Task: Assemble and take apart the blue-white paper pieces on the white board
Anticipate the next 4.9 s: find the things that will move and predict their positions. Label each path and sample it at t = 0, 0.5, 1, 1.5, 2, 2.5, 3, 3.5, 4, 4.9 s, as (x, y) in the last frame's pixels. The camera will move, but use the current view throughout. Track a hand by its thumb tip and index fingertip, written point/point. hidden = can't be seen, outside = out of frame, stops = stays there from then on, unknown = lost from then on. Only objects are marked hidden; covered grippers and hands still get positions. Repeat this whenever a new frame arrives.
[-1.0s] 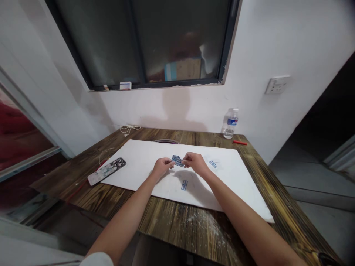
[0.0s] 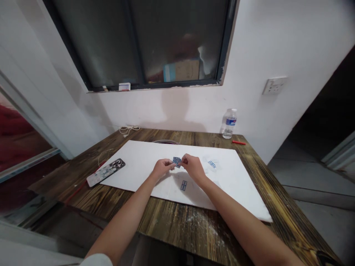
right hand: (179, 161)/(182, 164) (178, 161)/(182, 162) (177, 163)/(179, 164) (176, 164)/(181, 168) (182, 172)/(183, 166) (196, 188)/(194, 181) (197, 188)/(193, 180) (198, 188)/(191, 178) (198, 188)/(192, 180) (188, 158)/(187, 155)

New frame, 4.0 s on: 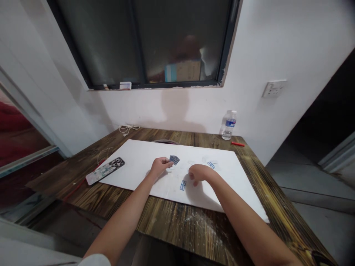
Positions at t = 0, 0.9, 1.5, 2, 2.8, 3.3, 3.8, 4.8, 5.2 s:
blue-white paper piece: hidden (188, 158) (185, 148) (180, 159) (178, 160) (178, 160) (178, 160) hidden hidden
left hand: (175, 163)/(170, 165) (174, 162)/(171, 165) (173, 161)/(170, 164) (173, 160)/(170, 163) (175, 160)/(172, 163) (176, 161)/(173, 163) (176, 161)/(174, 162) (179, 165)/(177, 167) (179, 168)/(179, 168)
right hand: (197, 188)/(191, 180) (188, 157)/(187, 155) (188, 153)/(188, 151) (182, 157)/(181, 157) (179, 161)/(180, 162) (180, 162)/(181, 162) (179, 161)/(181, 162) (177, 161)/(181, 166) (178, 163)/(179, 167)

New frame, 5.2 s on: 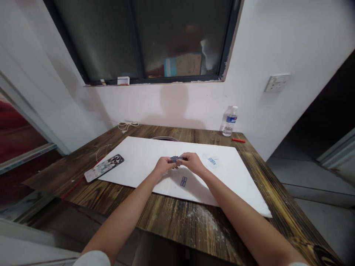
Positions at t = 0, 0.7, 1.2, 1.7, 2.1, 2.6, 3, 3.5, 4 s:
fan of blue-white paper pieces: (175, 159) (168, 152) (168, 151) (168, 152) (169, 153) (173, 155) stops
blue-white paper piece: hidden (177, 170) (177, 168) (178, 166) (178, 155) (179, 156) (178, 157) (178, 157) hidden
left hand: (179, 164)/(178, 165) (172, 154)/(170, 158) (172, 154)/(171, 157) (172, 154)/(170, 157) (173, 155)/(171, 158) (178, 159)/(175, 162) (178, 160)/(175, 164) (178, 161)/(176, 164) (177, 159)/(175, 161)
right hand: (178, 160)/(179, 164) (176, 170)/(176, 166) (178, 171)/(178, 170) (180, 167)/(179, 170) (178, 155)/(179, 155) (179, 156)/(182, 156) (180, 157)/(181, 155) (180, 159)/(181, 155) (182, 156)/(181, 154)

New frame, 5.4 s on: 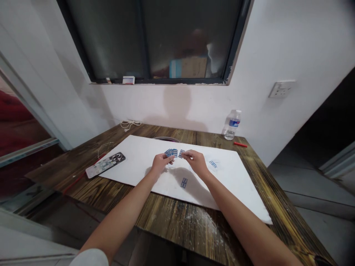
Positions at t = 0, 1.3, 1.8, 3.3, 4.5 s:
blue-white paper piece: hidden hidden hidden (177, 165) (180, 157)
right hand: (182, 155)/(181, 156) (181, 158)/(181, 155) (180, 157)/(179, 155) (178, 165)/(175, 166) (181, 156)/(183, 159)

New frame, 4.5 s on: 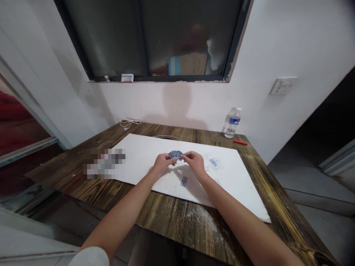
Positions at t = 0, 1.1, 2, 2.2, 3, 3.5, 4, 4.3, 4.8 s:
blue-white paper piece: hidden hidden hidden (190, 164) (181, 157) (181, 158) (180, 158) (180, 157) hidden
right hand: (181, 155)/(183, 157) (189, 154)/(188, 154) (194, 172)/(191, 168) (194, 169)/(190, 165) (182, 156)/(185, 157) (182, 155)/(185, 157) (180, 155)/(184, 157) (180, 156)/(184, 153) (178, 157)/(180, 161)

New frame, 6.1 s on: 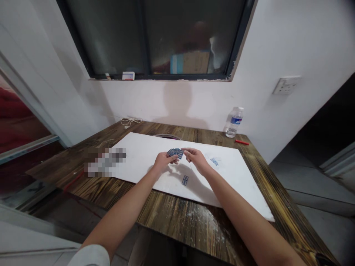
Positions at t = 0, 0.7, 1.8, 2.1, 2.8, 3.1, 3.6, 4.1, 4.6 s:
blue-white paper piece: hidden (204, 166) (179, 153) (180, 153) (181, 155) (181, 155) hidden hidden hidden
right hand: (183, 152)/(181, 152) (206, 171)/(204, 167) (180, 157)/(179, 155) (182, 154)/(181, 151) (181, 153)/(183, 156) (181, 153)/(183, 156) (182, 152)/(184, 156) (196, 171)/(193, 164) (196, 171)/(191, 165)

